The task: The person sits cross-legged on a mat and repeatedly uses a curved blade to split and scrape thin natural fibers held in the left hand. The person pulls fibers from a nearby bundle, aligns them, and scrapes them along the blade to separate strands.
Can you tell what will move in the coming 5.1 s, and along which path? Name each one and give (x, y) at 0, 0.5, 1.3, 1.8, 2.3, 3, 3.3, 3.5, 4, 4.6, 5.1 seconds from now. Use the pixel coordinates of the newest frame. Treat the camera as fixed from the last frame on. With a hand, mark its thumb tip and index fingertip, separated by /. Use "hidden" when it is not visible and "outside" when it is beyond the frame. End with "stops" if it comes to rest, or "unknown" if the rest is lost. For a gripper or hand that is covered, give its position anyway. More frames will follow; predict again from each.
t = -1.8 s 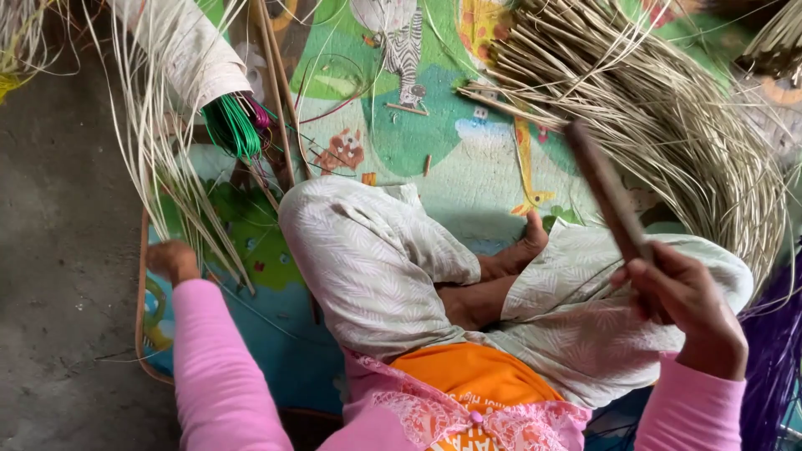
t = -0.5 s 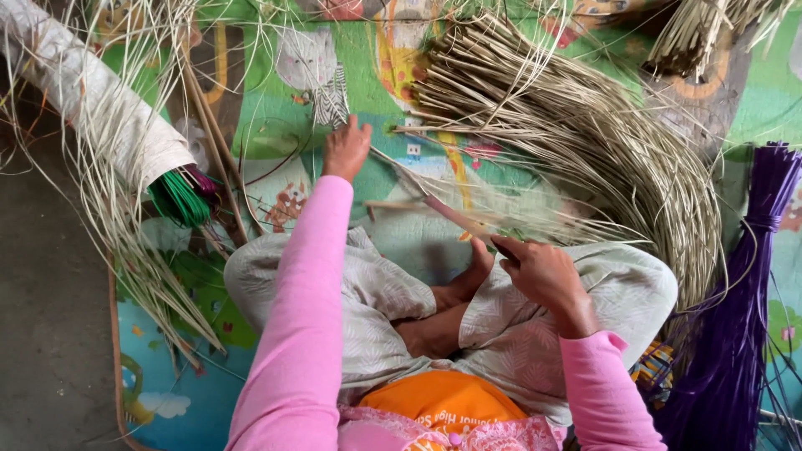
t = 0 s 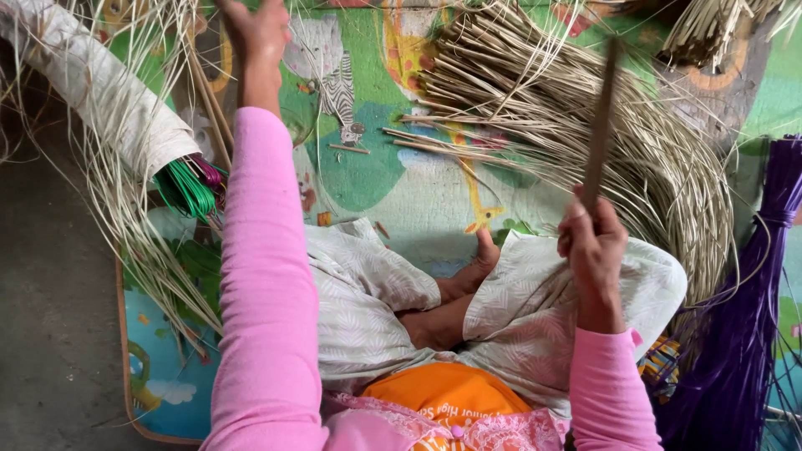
flat wooden scraping blade: (599, 138) (660, 178) (678, 177) (594, 145) (603, 138) (545, 159) (530, 156) (570, 153) (567, 161) (546, 154) (552, 146)
small bunch of pale fiber strands: (482, 153) (495, 155) (521, 124) (510, 149) (500, 157) (507, 182) (497, 196) (509, 204) (519, 193) (497, 212) (496, 208)
left hand: outside (407, 129)/(410, 128) (442, 137)/(439, 141) (446, 170)/(443, 176) (424, 156)/(414, 164) (479, 221)/(475, 229) (479, 211)/(474, 225) (475, 225)/(472, 219) (475, 229)/(471, 230) (470, 219)/(466, 232) (476, 212)/(472, 236)
right hand: (573, 204)/(571, 192) (631, 202)/(618, 191) (625, 192)/(616, 200) (518, 150)/(528, 166) (512, 183)/(530, 185) (485, 206)/(490, 205) (482, 209)/(485, 218) (499, 196)/(501, 209) (500, 199)/(504, 207) (481, 217)/(486, 205) (486, 207)/(487, 203)

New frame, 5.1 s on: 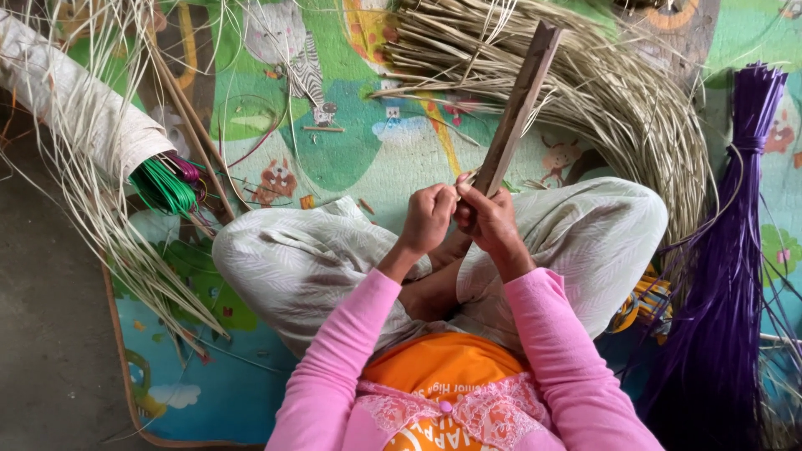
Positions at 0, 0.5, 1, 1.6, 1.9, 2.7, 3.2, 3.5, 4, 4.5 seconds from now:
flat wooden scraping blade: (515, 115) (515, 119) (528, 129) (585, 134) (586, 139) (597, 156) (454, 163) (549, 124) (529, 125) (575, 135)
small bunch of pale fiber strands: (466, 182) (467, 201) (471, 189) (418, 187) (452, 176) (383, 180) (378, 243) (338, 222) (378, 201) (317, 182)
left hand: (450, 189)/(450, 214) (465, 241)/(449, 255) (471, 215)/(459, 229) (324, 224)/(304, 204) (453, 248)/(430, 159) (226, 208)/(234, 238) (373, 255)/(365, 262) (166, 313)/(186, 296) (316, 202)/(295, 165) (32, 263)/(62, 250)
right hand: (459, 184)/(460, 179) (466, 165)/(465, 178) (474, 164)/(469, 177) (522, 142)/(514, 144) (521, 149)/(512, 151) (553, 142)/(548, 145) (389, 208)/(397, 222) (491, 146)/(502, 144) (463, 160)/(472, 159) (520, 150)/(530, 150)

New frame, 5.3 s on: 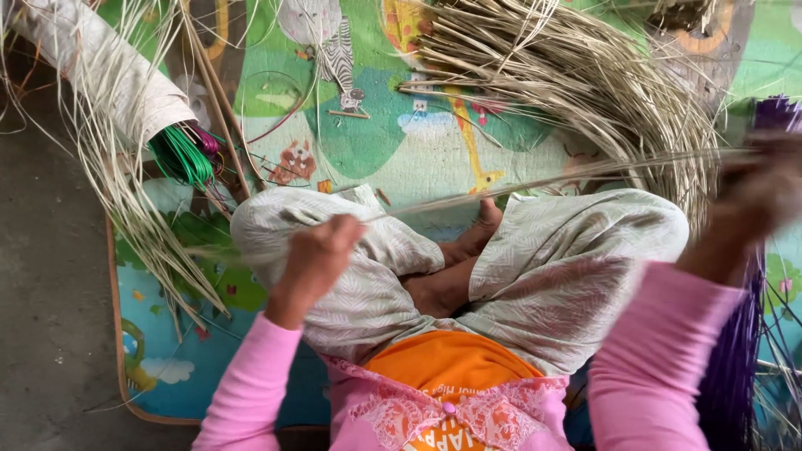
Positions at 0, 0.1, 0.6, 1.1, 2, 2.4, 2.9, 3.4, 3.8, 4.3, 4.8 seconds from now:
flat wooden scraping blade: hidden hidden hidden (519, 111) hidden hidden (539, 98) (407, 104) (603, 76) (408, 107) (410, 118)
small bunch of pale fiber strands: (539, 184) (539, 193) (435, 98) (464, 159) (492, 154) (489, 89) (470, 164) (482, 117) (473, 156) (472, 121) (469, 137)
left hand: (363, 228)/(352, 236) (313, 226)/(304, 230) (373, 205)/(377, 191) (449, 205)/(450, 203) (329, 150)/(332, 146) (429, 165)/(421, 173) (441, 199)/(440, 213) (440, 206)/(441, 220) (426, 236)/(424, 254) (426, 224)/(421, 242) (425, 239)/(413, 254)

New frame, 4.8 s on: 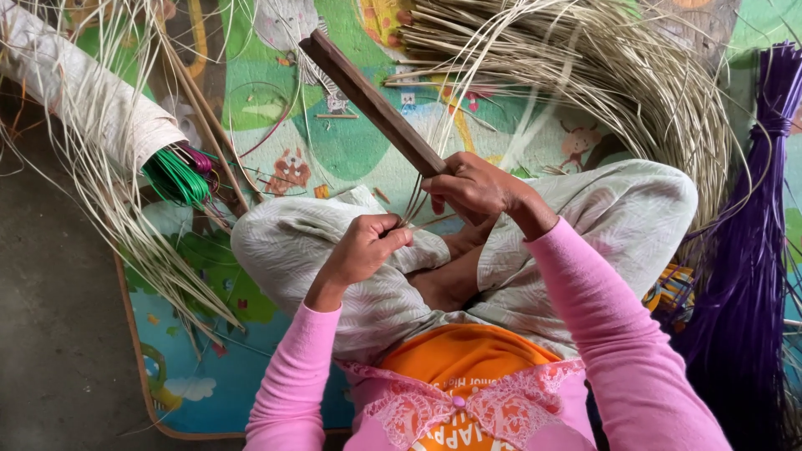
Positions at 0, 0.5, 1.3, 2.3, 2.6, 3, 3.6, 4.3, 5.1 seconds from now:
flat wooden scraping blade: (382, 113) (383, 137) (407, 116) (324, 152) (326, 152) (513, 58) (359, 119) (501, 54) (362, 108)
small bunch of pale fiber strands: (445, 125) (441, 127) (447, 129) (442, 118) (447, 111) (434, 155) (437, 117) (428, 152) (450, 114)
left hand: (413, 234)/(403, 251) (416, 237)/(395, 254) (404, 228)/(400, 237) (398, 223)/(397, 240) (394, 224)/(395, 241) (379, 242)/(381, 262) (396, 219)/(398, 237) (381, 241)/(384, 266) (394, 226)/(394, 245)
right hand: (422, 187)/(433, 211) (415, 193)/(428, 222) (433, 166)/(449, 189) (389, 214)/(404, 207) (384, 205)/(399, 202) (510, 78)/(514, 98) (392, 202)/(399, 222) (505, 92)/(508, 107) (405, 207)/(410, 216)

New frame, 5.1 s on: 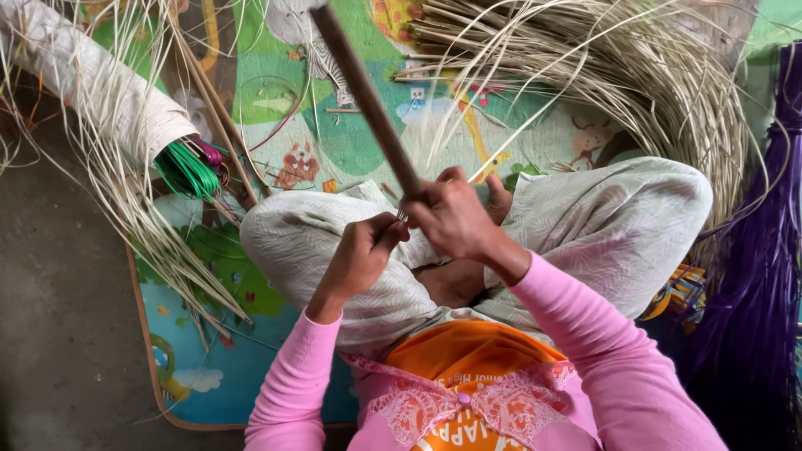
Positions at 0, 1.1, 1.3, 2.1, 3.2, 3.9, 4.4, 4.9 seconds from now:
flat wooden scraping blade: (368, 106) (566, 53) (484, 75) (480, 76) (377, 96) (545, 39) (548, 55) (510, 63)
small bunch of pale fiber strands: (457, 113) (388, 110) (461, 156) (466, 185) (497, 154) (468, 201) (435, 153) (482, 170)
left hand: (400, 225)/(400, 244) (321, 185)/(299, 187) (430, 174)/(439, 143) (466, 192)/(462, 203) (415, 215)/(412, 224) (410, 270)/(405, 284) (348, 185)/(315, 128) (477, 183)/(467, 189)
right hand: (411, 206)/(416, 215) (557, 78)/(555, 99) (492, 135)/(498, 148) (485, 138)/(491, 149) (418, 191)/(428, 192) (535, 74)/(544, 91) (528, 108)/(537, 126) (487, 139)/(492, 161)

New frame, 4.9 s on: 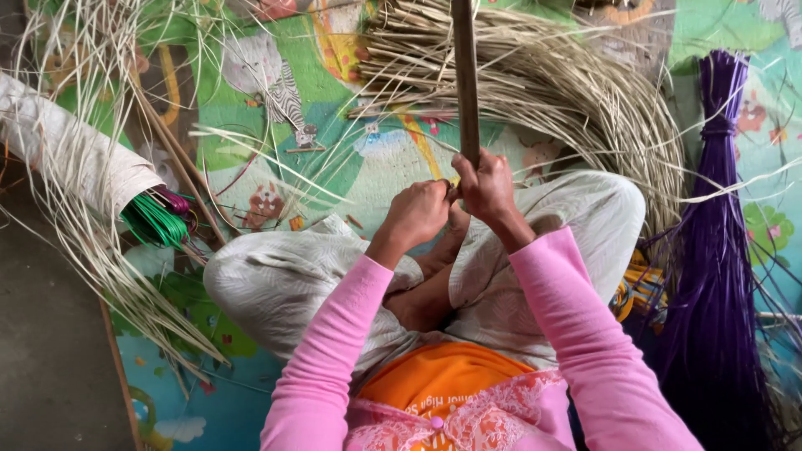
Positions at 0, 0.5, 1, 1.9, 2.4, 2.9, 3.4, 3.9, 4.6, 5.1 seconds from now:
flat wooden scraping blade: (466, 88) (445, 91) (420, 88) (366, 81) (600, 49) (446, 84) (335, 116) (472, 48) (353, 117) (337, 136)
small bunch of pale fiber strands: (452, 188) (437, 200) (452, 161) (408, 208) (438, 176) (431, 201) (465, 169) (352, 233) (474, 150) (465, 156)
left hand: (449, 200)/(441, 206) (429, 207)/(423, 214) (373, 206)/(370, 218) (404, 226)/(406, 241) (216, 310)/(211, 321) (399, 230)/(394, 238) (382, 235)/(378, 251) (184, 360)/(195, 365) (381, 230)/(385, 235) (387, 227)/(387, 236)

